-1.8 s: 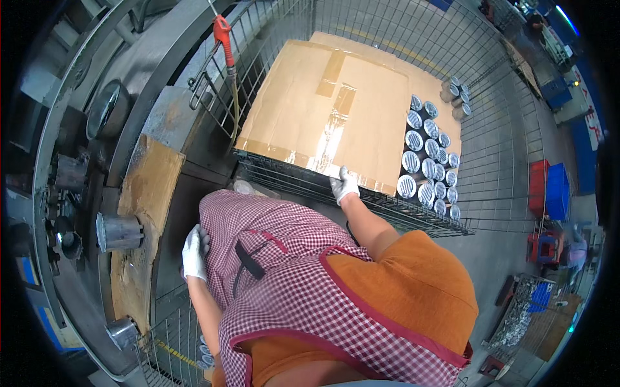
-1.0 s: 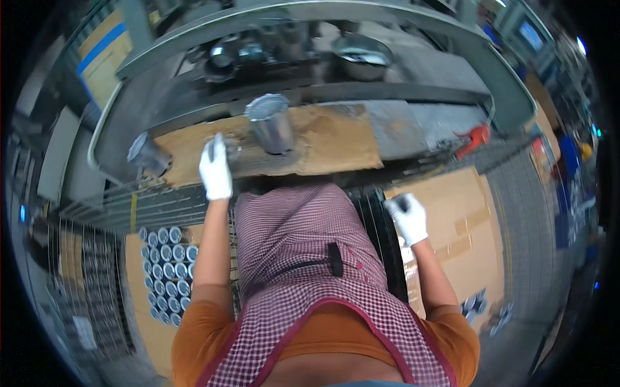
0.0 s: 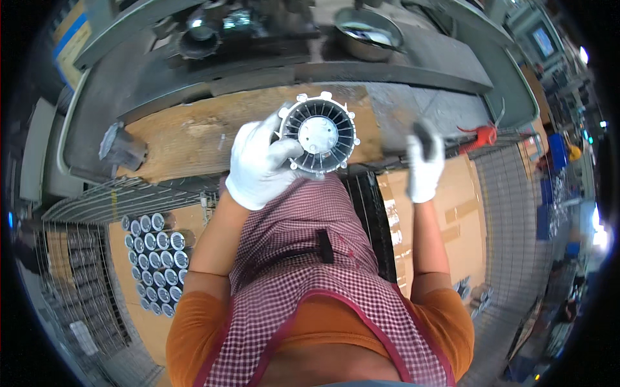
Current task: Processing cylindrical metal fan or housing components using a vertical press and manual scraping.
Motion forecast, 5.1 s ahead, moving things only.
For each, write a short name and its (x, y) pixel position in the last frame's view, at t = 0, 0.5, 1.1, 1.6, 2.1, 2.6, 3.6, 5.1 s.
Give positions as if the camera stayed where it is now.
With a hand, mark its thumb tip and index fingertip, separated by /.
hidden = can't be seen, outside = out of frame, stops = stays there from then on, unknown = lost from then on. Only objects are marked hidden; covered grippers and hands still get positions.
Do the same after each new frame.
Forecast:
finned cylindrical metal housing: (317, 134) (411, 202) (426, 212) (404, 183) (404, 174) (405, 182) stops
finned cylindrical metal housing: (287, 8) (287, 8) (287, 8) (287, 8) (287, 8) (287, 8) (256, 109) (266, 107)
finned cylindrical metal housing: (199, 37) (199, 37) (199, 37) (199, 37) (199, 37) (199, 37) (168, 40) (243, 18)
finned cylindrical metal housing: (123, 147) (123, 147) (123, 147) (123, 147) (123, 147) (123, 147) (123, 147) (136, 142)
left hand: (316, 174)/(302, 149) (358, 217)/(375, 154) (275, 118)/(259, 95) (275, 120)/(262, 101) (276, 116)/(264, 102) (287, 124)/(277, 114) (187, 37)/(182, 45) (127, 118)/(126, 130)
right hand: (408, 138)/(422, 121) (427, 197)/(402, 166) (458, 222)/(437, 192) (400, 187)/(414, 172) (397, 174)/(418, 163) (388, 177)/(391, 175) (256, 117)/(256, 111) (286, 42)/(301, 38)

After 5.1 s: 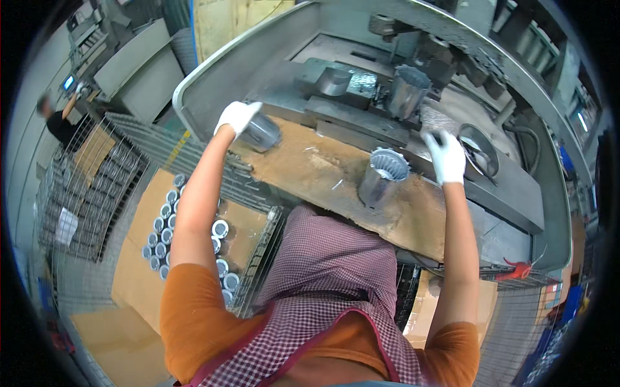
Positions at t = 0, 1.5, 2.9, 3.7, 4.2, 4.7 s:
finned cylindrical metal housing: (383, 176) (391, 168) (393, 192) (391, 190) (363, 168) (355, 167)
finned cylindrical metal housing: (258, 131) (334, 80) stops
red air blow gun: (516, 271) (519, 268) (413, 243) (411, 237) (519, 251) (514, 269)
left hand: (261, 106)/(249, 113) (401, 191)/(390, 149) (395, 213)/(408, 191) (393, 211)/(402, 190) (374, 196)/(365, 156) (324, 150)/(316, 134)
right hand: (424, 136)/(433, 137) (516, 260)/(520, 264) (403, 246)/(408, 242) (397, 243)/(409, 242) (510, 241)/(513, 240) (511, 257)/(519, 260)

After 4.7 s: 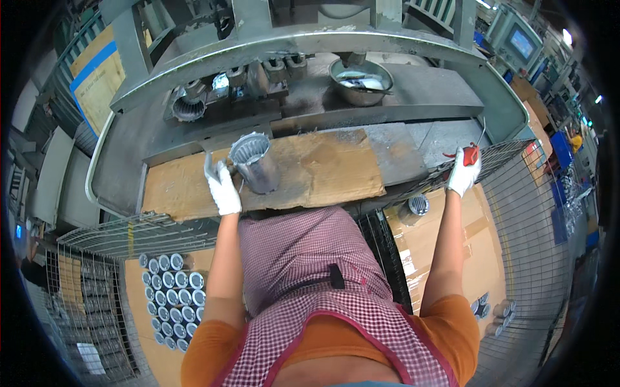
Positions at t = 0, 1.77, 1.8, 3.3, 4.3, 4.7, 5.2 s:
finned cylindrical metal housing: (255, 162) (256, 153) (259, 155) (440, 198) (433, 201) stops
left hand: (219, 165)/(207, 155) (270, 174)/(252, 159) (272, 176)/(254, 165) (290, 174)/(277, 155) (249, 237)/(247, 238) (202, 278)/(205, 283) (213, 276)/(212, 288)
right hand: (459, 148)/(471, 146) (380, 86)/(387, 82) (381, 91)/(388, 85) (428, 199)/(448, 190) (440, 151)/(447, 153) (434, 166)/(447, 166) (444, 175)/(455, 176)

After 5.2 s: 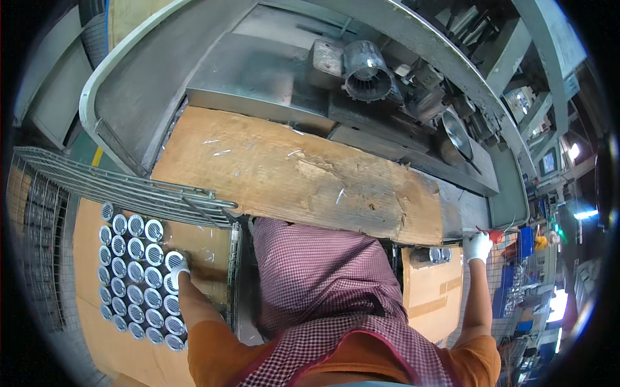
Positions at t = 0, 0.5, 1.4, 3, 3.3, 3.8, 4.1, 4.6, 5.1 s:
finned cylindrical metal housing: (176, 260) (189, 271) (344, 186) (159, 129) stops
finned cylindrical metal housing: (172, 288) (172, 288) (172, 288) (172, 288) (171, 285) (170, 282) (175, 327) (268, 153) (257, 145)
left hand: (185, 257)/(178, 270) (192, 277)/(176, 281) (349, 180)/(336, 165) (166, 285)/(162, 292) (179, 281)/(172, 291) (174, 278)/(161, 281) (130, 264)/(108, 279) (248, 141)/(238, 115) (257, 113)/(214, 116)
right hand: (466, 237)/(472, 241) (462, 230)/(467, 236) (466, 215)/(466, 225) (463, 227)/(469, 230) (467, 233)/(471, 236) (466, 231)/(468, 235) (462, 226)/(463, 231) stops

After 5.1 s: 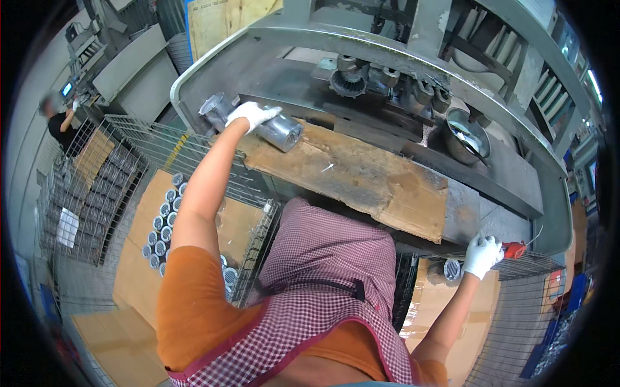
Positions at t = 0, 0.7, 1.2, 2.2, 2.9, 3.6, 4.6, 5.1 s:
finned cylindrical metal housing: (417, 95) (417, 95) (417, 95) (417, 95) (417, 95) (417, 95) (377, 150) (375, 163)
finned cylindrical metal housing: (349, 78) (349, 78) (349, 78) (349, 78) (349, 78) (349, 78) (319, 64) (391, 85)
finned cylindrical metal housing: (277, 130) (245, 113) stops
finned cylindrical metal housing: (203, 215) (203, 215) (203, 215) (220, 227) (279, 136) (299, 133) (277, 114) (277, 114)
left hand: (281, 110)/(258, 113) (195, 123)/(189, 123) (202, 228)/(198, 225) (227, 229)/(215, 228) (286, 141)/(279, 127) (305, 112)/(291, 116) (338, 73)/(323, 76) (390, 99)/(384, 89)
right hand: (481, 234)/(481, 243) (487, 233)/(493, 242) (478, 242)/(486, 244) (485, 253)/(494, 254) (491, 224)/(494, 226) (490, 227)/(496, 227) (376, 155)/(379, 152) (379, 115)/(395, 114)

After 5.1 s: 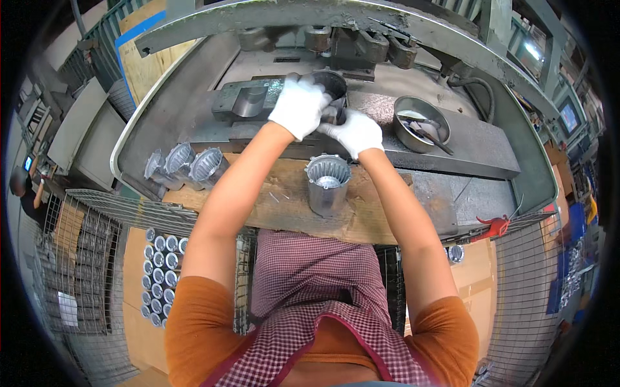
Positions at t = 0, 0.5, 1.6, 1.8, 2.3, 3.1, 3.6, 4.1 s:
finned cylindrical metal housing: (327, 184) (327, 184) (327, 184) (327, 184) (342, 171) (364, 189) (363, 192) (342, 182)
finned cylindrical metal housing: (210, 168) (210, 168) (249, 95) (243, 102) stops
red air blow gun: (495, 227) (495, 227) (495, 227) (495, 227) (502, 224) (389, 232) (392, 232) (413, 224)
left hand: (330, 110)/(322, 101) (236, 109)/(221, 118) (272, 99)/(257, 99) (274, 108)/(255, 104) (353, 192)/(337, 154) (367, 209)/(374, 184) (364, 212)/(376, 190) (353, 206)/(344, 178)
right hand: (322, 130)/(341, 121) (326, 116)/(341, 114) (469, 201)/(473, 203) (470, 199)/(474, 201) (493, 216)/(502, 215) (374, 239)/(383, 227) (378, 239)/(395, 238) (401, 230)/(411, 225)

